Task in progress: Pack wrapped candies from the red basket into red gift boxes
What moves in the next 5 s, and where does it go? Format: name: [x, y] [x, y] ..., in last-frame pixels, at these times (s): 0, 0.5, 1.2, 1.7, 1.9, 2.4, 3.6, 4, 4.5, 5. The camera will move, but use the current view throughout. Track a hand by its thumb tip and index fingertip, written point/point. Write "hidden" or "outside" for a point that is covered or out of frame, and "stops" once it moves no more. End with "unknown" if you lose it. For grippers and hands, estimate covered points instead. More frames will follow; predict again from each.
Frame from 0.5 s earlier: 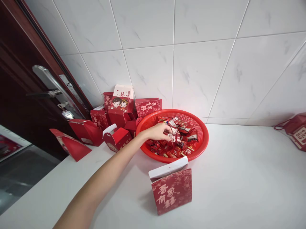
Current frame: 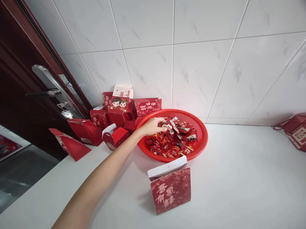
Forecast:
bunch of wrapped candies: [167, 127] [167, 121] [186, 122] [186, 123] [180, 126] [181, 127] [179, 127] stops
left hand: [168, 130]/[167, 127] [168, 128]/[169, 119] [163, 141]/[163, 139] [174, 130]/[170, 129] [179, 124]/[173, 124] [161, 140]/[163, 137] [163, 120]/[165, 119] [169, 126]/[171, 120] [171, 128]/[173, 120] [175, 126]/[174, 121]

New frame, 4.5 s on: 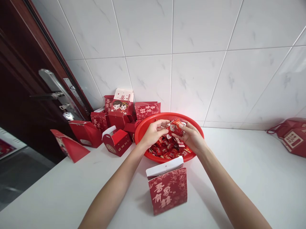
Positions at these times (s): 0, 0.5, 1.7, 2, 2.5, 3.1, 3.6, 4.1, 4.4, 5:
bunch of wrapped candies: [177, 127] [176, 128] [186, 126] [187, 126] [189, 126] [188, 126] [189, 126] [188, 127] [191, 126] [198, 124]
left hand: [169, 131]/[171, 123] [173, 128]/[172, 124] [157, 133]/[159, 128] [163, 134]/[161, 132] [176, 144]/[176, 137] [162, 131]/[161, 128] [164, 125]/[163, 121] [169, 133]/[174, 132] [169, 138]/[174, 136] [175, 136]/[179, 126]
right hand: [178, 124]/[179, 121] [174, 129]/[174, 122] [185, 120]/[187, 122] [187, 120]/[189, 121] [189, 120]/[191, 121] [188, 120]/[190, 123] [188, 121]/[190, 123] [188, 121]/[190, 122] [192, 120]/[194, 122] [200, 118]/[202, 122]

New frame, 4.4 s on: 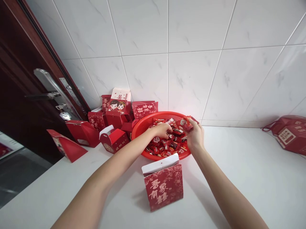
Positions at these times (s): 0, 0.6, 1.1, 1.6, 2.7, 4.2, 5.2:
red floral gift box with Chinese characters: [163, 184] [163, 184] [163, 184] [163, 184] [163, 184] [166, 189] [167, 195]
bunch of wrapped candies: [187, 124] [194, 122] [194, 122] [194, 122] [178, 122] [183, 149] [168, 169]
left hand: [167, 137]/[172, 135] [173, 135]/[177, 125] [171, 134]/[181, 127] [172, 123]/[176, 120] [174, 117]/[173, 120] [149, 172]/[161, 182] [153, 192]/[146, 181]
right hand: [188, 118]/[190, 121] [196, 116]/[198, 120] [196, 117]/[198, 120] [195, 117]/[197, 120] [178, 121]/[177, 118] [186, 159]/[180, 145] [177, 180]/[170, 165]

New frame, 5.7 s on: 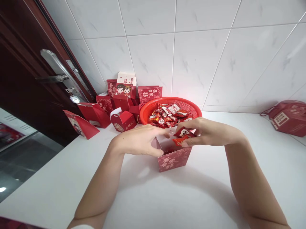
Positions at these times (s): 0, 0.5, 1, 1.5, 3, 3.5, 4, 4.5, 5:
red floral gift box with Chinese characters: [174, 156] [175, 159] [176, 172] [174, 168] [172, 165] [171, 159] [170, 153] [171, 147] [167, 139]
bunch of wrapped candies: [182, 138] [178, 147] [181, 159] [175, 160] hidden hidden hidden hidden hidden
left hand: [162, 151]/[170, 142] [165, 161]/[165, 153] [172, 171]/[169, 166] [168, 168]/[168, 164] [170, 167]/[176, 157] [170, 163]/[180, 151] [162, 150]/[173, 143] [165, 138]/[172, 132] [162, 123]/[169, 114]
right hand: [180, 145]/[173, 139] [181, 151]/[174, 150] [184, 164]/[187, 164] [183, 158]/[180, 166] unknown

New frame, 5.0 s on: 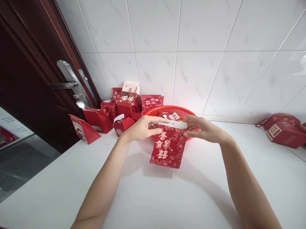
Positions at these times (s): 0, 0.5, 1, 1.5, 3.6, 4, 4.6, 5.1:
red floral gift box with Chinese characters: [168, 146] [176, 140] [185, 147] [200, 164] hidden hidden hidden hidden
red gift box with cartoon bride and groom: [84, 130] [84, 130] [84, 130] [84, 130] [84, 130] [84, 130] [84, 131] [114, 177]
left hand: [164, 131]/[170, 122] [166, 122]/[169, 114] [178, 131]/[181, 128] [193, 149]/[196, 137] [87, 140]/[79, 135] [86, 137]/[66, 135] [79, 120]/[79, 120] [127, 144]/[130, 138]
right hand: [183, 134]/[184, 129] [188, 120]/[184, 116] [199, 129]/[193, 127] [215, 151]/[208, 149] unknown

